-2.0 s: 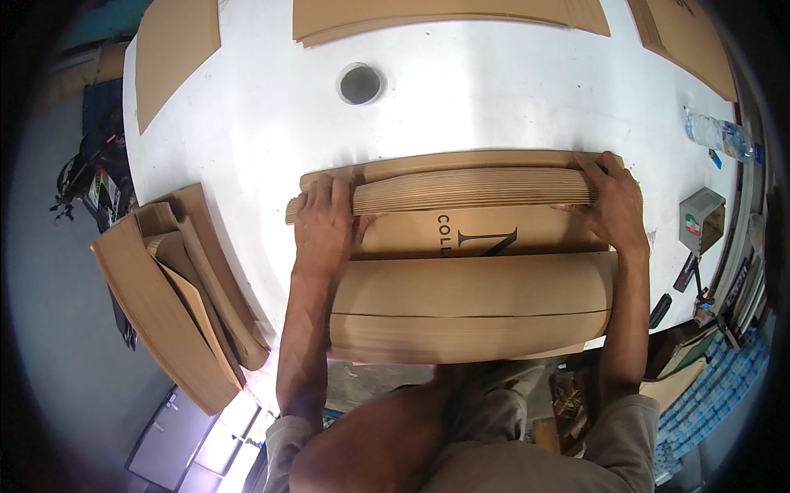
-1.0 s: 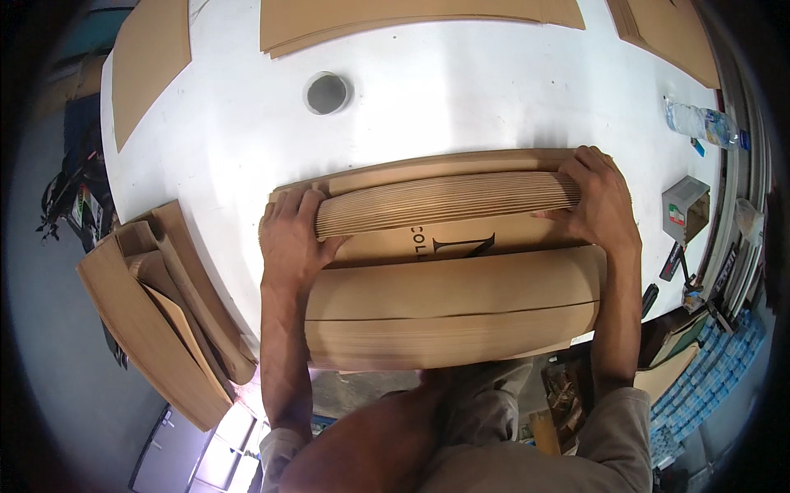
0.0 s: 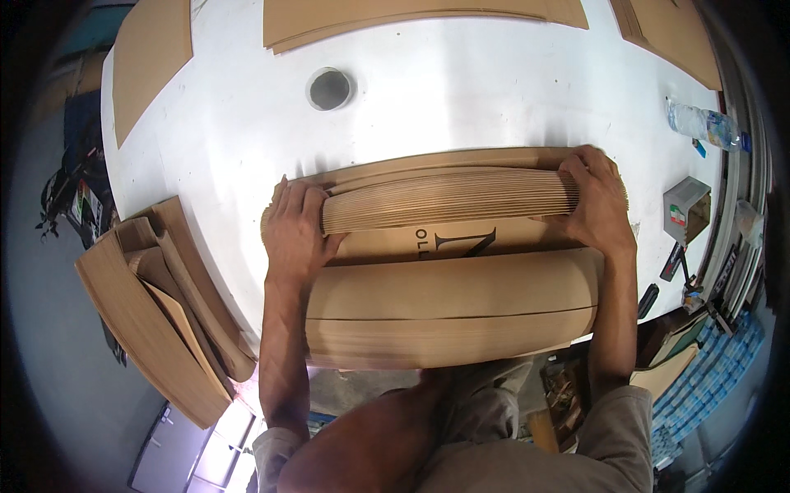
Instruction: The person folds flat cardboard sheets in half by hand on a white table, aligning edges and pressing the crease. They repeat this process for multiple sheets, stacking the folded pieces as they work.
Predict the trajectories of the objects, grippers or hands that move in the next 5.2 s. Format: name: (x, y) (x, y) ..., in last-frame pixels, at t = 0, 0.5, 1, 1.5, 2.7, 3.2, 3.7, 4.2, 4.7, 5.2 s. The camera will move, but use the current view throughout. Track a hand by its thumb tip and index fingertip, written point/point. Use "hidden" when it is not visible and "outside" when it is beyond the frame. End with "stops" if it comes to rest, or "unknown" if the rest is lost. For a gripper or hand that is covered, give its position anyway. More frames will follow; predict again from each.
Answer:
left hand: (342, 226)/(327, 194) (340, 227)/(328, 194) (340, 234)/(323, 197) (342, 234)/(326, 197) (339, 237)/(321, 206) (340, 229)/(327, 200) (362, 239)/(348, 186) (364, 235)/(346, 195) (365, 233)/(341, 190) (360, 235)/(339, 193)
right hand: (550, 212)/(559, 154) (556, 207)/(558, 158) (552, 207)/(553, 156) (558, 212)/(561, 162) (555, 221)/(561, 170) (558, 220)/(563, 160) (538, 228)/(551, 167) (542, 227)/(544, 157) (539, 218)/(544, 158) (544, 222)/(547, 162)

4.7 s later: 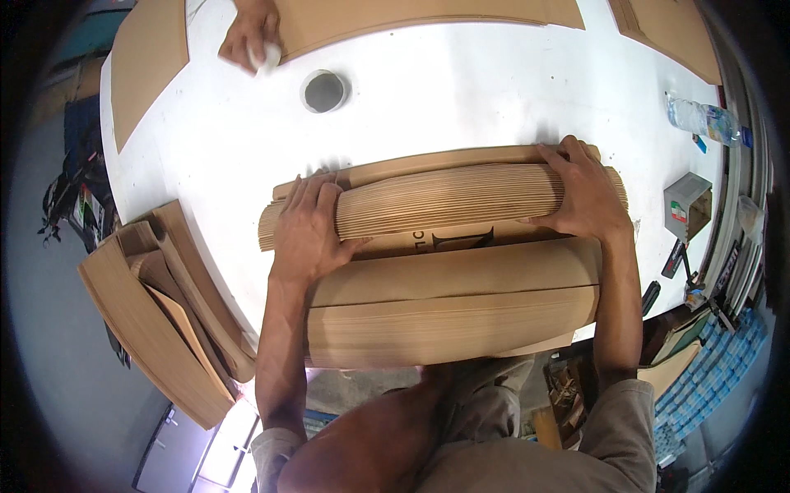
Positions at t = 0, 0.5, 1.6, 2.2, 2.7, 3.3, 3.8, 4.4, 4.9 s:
left hand: (362, 234)/(338, 191) (357, 236)/(336, 194) (354, 240)/(337, 201) (355, 237)/(338, 201) (353, 243)/(337, 200) (359, 247)/(338, 204) (359, 244)/(335, 201) (347, 247)/(328, 201) (347, 249)/(329, 202)
right hand: (537, 216)/(541, 156) (542, 221)/(544, 159) (551, 225)/(548, 165) (550, 223)/(553, 167) (545, 231)/(543, 157) (541, 234)/(536, 154) (538, 230)/(538, 161) (542, 230)/(552, 164) (540, 231)/(547, 147)

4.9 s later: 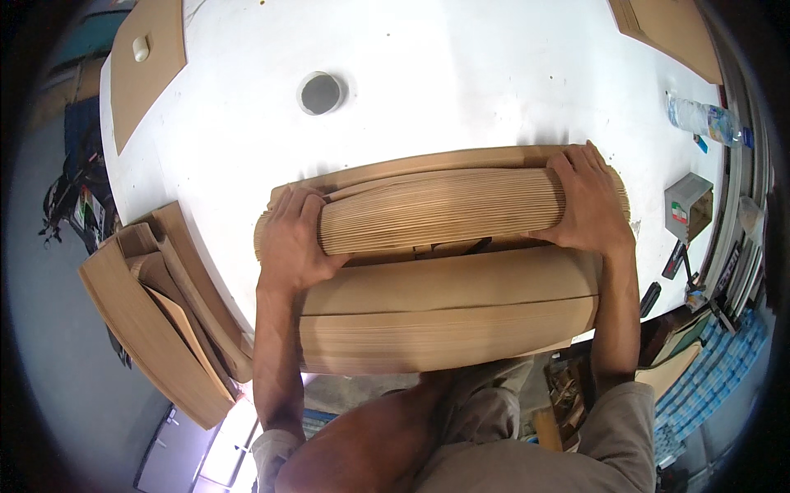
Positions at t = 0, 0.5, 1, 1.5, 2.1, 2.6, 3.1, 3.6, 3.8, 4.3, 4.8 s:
right hand: (539, 233)/(546, 147) (538, 229)/(546, 148) (543, 229)/(551, 161) (539, 230)/(549, 160) (539, 232)/(550, 153) (544, 228)/(552, 164) (538, 230)/(551, 162) (532, 236)/(549, 153) (529, 233)/(544, 149) (534, 236)/(545, 148) (542, 236)/(551, 160)

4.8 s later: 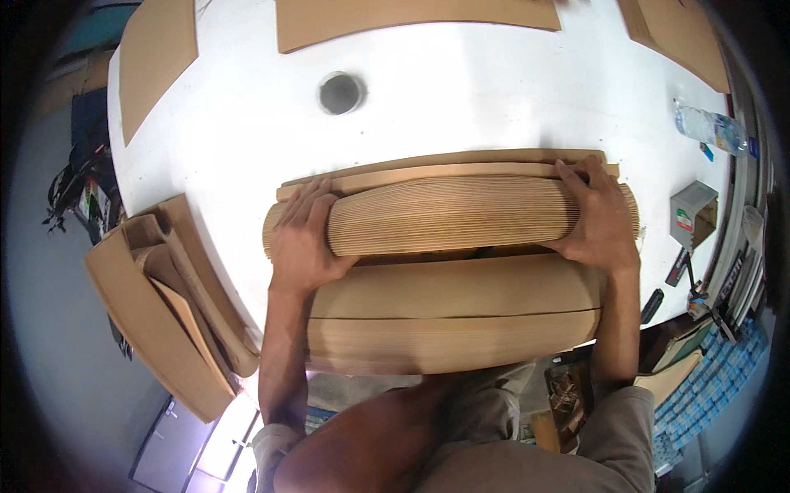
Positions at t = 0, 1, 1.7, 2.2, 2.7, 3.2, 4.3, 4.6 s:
left hand: (357, 241)/(337, 196) (347, 253)/(332, 204) (353, 245)/(338, 191) (355, 240)/(342, 188) (355, 248)/(336, 199) (347, 252)/(332, 198) (354, 243)/(331, 196) (351, 238)/(334, 195)
right hand: (550, 239)/(561, 164) (550, 240)/(562, 177) (546, 231)/(558, 164) (541, 236)/(553, 154) (540, 235)/(555, 161) (543, 224)/(567, 177) (536, 164)/(553, 154) (543, 167)/(565, 171)

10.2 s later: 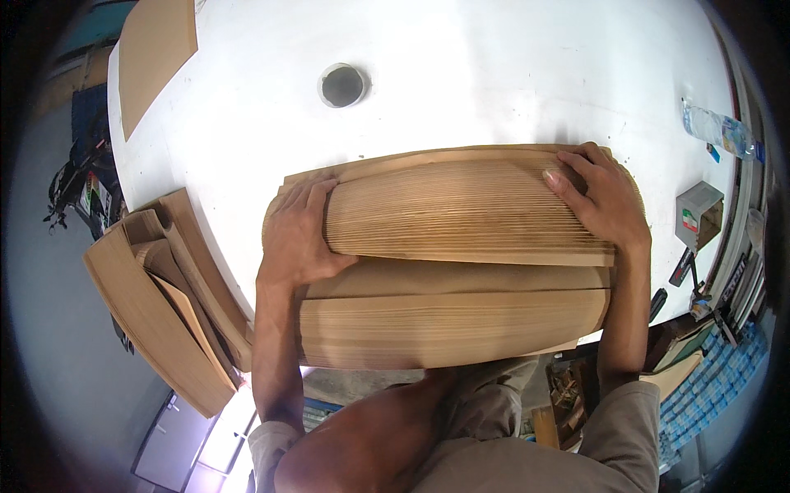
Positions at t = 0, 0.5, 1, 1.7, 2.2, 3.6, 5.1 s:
left hand: (353, 248)/(336, 184) (344, 261)/(329, 212) (347, 255)/(333, 199) (346, 255)/(335, 193) stops
right hand: (548, 175)/(571, 160) (534, 187)/(556, 152) (520, 191)/(547, 163) (544, 160)/(564, 159) (552, 162)/(572, 166) (546, 161)/(558, 162) (542, 166)/(572, 176)

